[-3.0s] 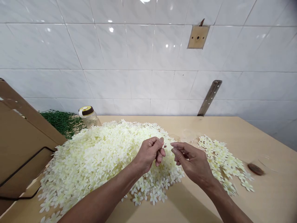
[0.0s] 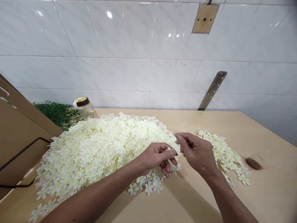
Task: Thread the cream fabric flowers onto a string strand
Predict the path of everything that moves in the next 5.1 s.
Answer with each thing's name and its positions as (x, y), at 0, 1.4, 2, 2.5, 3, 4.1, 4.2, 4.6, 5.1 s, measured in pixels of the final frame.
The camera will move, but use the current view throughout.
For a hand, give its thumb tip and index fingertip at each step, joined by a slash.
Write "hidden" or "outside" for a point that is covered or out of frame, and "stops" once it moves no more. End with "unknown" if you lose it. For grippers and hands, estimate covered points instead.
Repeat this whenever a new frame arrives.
thin strand with cream fabric flower: (177, 146) (154, 127) (150, 121) (153, 121) (154, 122) (156, 125) (157, 125) (156, 125) (157, 128)
left hand: (179, 153)/(176, 158) (156, 123)/(157, 130) (152, 118)/(149, 127) (155, 119)/(151, 128) (156, 120)/(152, 129) (158, 122)/(155, 131) (158, 122)/(155, 131) (156, 121)/(158, 129) (158, 126)/(161, 131)
right hand: (179, 139)/(177, 138) (157, 128)/(155, 127) (182, 114)/(182, 119) (181, 131)/(184, 132) unknown

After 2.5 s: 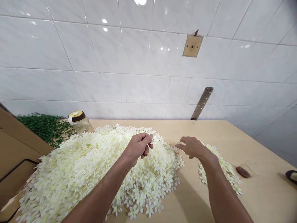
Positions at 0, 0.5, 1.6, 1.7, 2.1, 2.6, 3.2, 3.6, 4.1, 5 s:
thin strand with cream fabric flower: (153, 138) (154, 139) (156, 141) (156, 141) (155, 141) (157, 143) (158, 142) (160, 143) (156, 140) (158, 140)
left hand: (155, 136)/(150, 145) (156, 137)/(151, 146) (157, 138)/(154, 148) (158, 138)/(155, 148) (156, 137)/(157, 145) (157, 142)/(160, 147) (158, 140)/(161, 144) (161, 142)/(162, 145) (158, 143)/(160, 145) (162, 143)/(163, 145)

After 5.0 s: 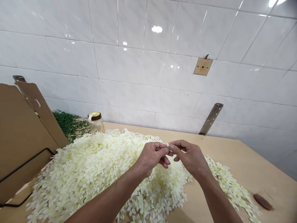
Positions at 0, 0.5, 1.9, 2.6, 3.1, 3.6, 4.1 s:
left hand: (172, 149)/(173, 152) (173, 152)/(173, 155) (168, 145)/(166, 147) (175, 149)/(174, 152) (176, 149)/(173, 154) stops
right hand: (170, 145)/(170, 148) (173, 144)/(173, 153) (179, 141)/(177, 143) (173, 143)/(172, 148) (174, 142)/(172, 152) (174, 143)/(174, 152) (175, 142)/(174, 150)

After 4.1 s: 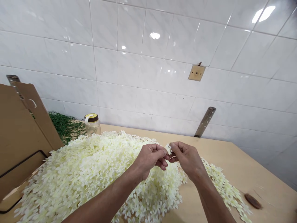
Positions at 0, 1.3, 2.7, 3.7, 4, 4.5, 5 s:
thin strand with cream fabric flower: (168, 150) (165, 149) (160, 144) (158, 142) (158, 142) (158, 142) (159, 146)
small cream fabric flower: hidden hidden (169, 150) (167, 154) (169, 155) (173, 154) (169, 157)
left hand: (168, 152)/(167, 155) (167, 153)/(167, 154) (161, 147)/(158, 146) (158, 145)/(156, 144) (158, 145)/(157, 143) (158, 145)/(156, 144) (159, 148)/(158, 147)
right hand: (171, 143)/(170, 152) (168, 148)/(167, 150) (168, 150)/(168, 147) (169, 149)/(169, 148) (168, 149)/(171, 149) (170, 143)/(171, 146) (166, 149)/(166, 152)

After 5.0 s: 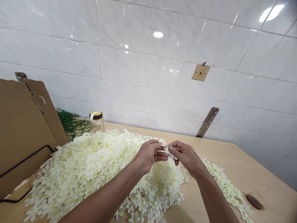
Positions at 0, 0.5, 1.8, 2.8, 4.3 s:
right hand: (169, 147)/(169, 150) (168, 147)/(171, 150) (169, 145)/(171, 148) (173, 143)/(175, 147) (168, 147)/(168, 152)

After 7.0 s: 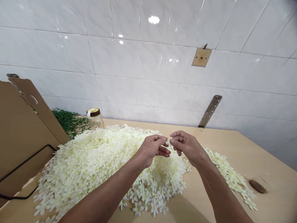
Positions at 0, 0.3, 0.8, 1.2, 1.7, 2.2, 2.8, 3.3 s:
left hand: (169, 139)/(168, 142) (168, 140)/(167, 142) (165, 138)/(164, 141) (166, 138)/(164, 141) (166, 140)/(166, 142) (165, 139)/(164, 143) (165, 139)/(163, 145) (164, 139)/(162, 145)
right hand: (170, 140)/(172, 138) (169, 139)/(170, 137) (174, 136)/(176, 136) (168, 140)/(170, 139) (167, 140)/(167, 140) (168, 140)/(167, 140) (167, 138)/(166, 142) (166, 142)/(162, 147)

